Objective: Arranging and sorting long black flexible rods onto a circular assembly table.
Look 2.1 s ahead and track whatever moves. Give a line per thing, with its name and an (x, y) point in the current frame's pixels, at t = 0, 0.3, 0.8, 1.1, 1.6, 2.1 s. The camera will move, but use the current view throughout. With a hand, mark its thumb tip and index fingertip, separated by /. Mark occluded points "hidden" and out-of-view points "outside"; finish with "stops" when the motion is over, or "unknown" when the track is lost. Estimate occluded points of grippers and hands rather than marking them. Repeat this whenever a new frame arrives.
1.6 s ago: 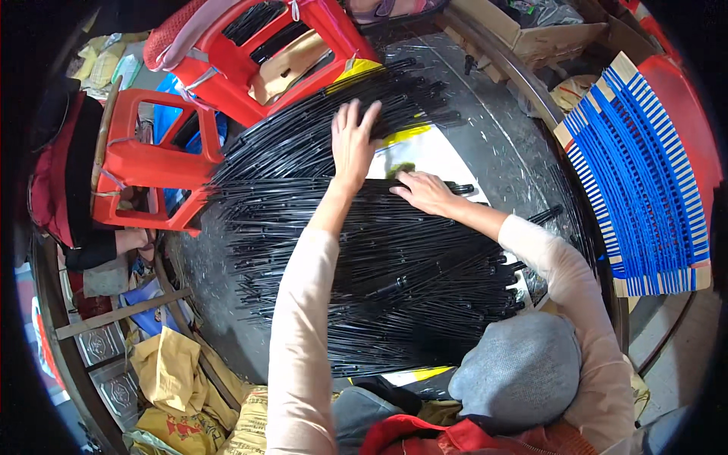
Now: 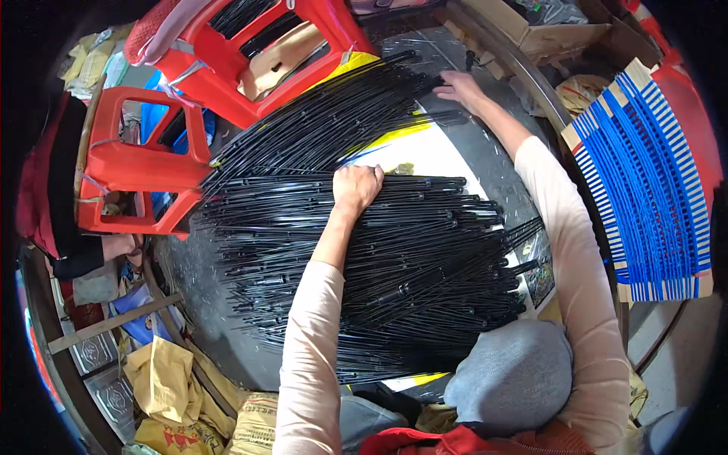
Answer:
small bundle of black rods: (347, 151) (354, 163) (348, 169) stops
left hand: (379, 166)/(364, 181) (387, 168)/(379, 168) stops
right hand: (443, 70)/(444, 70) (446, 115)/(449, 116) (442, 129)/(447, 131) (414, 52)/(414, 48) (428, 64)/(421, 61) (428, 93)/(423, 100)

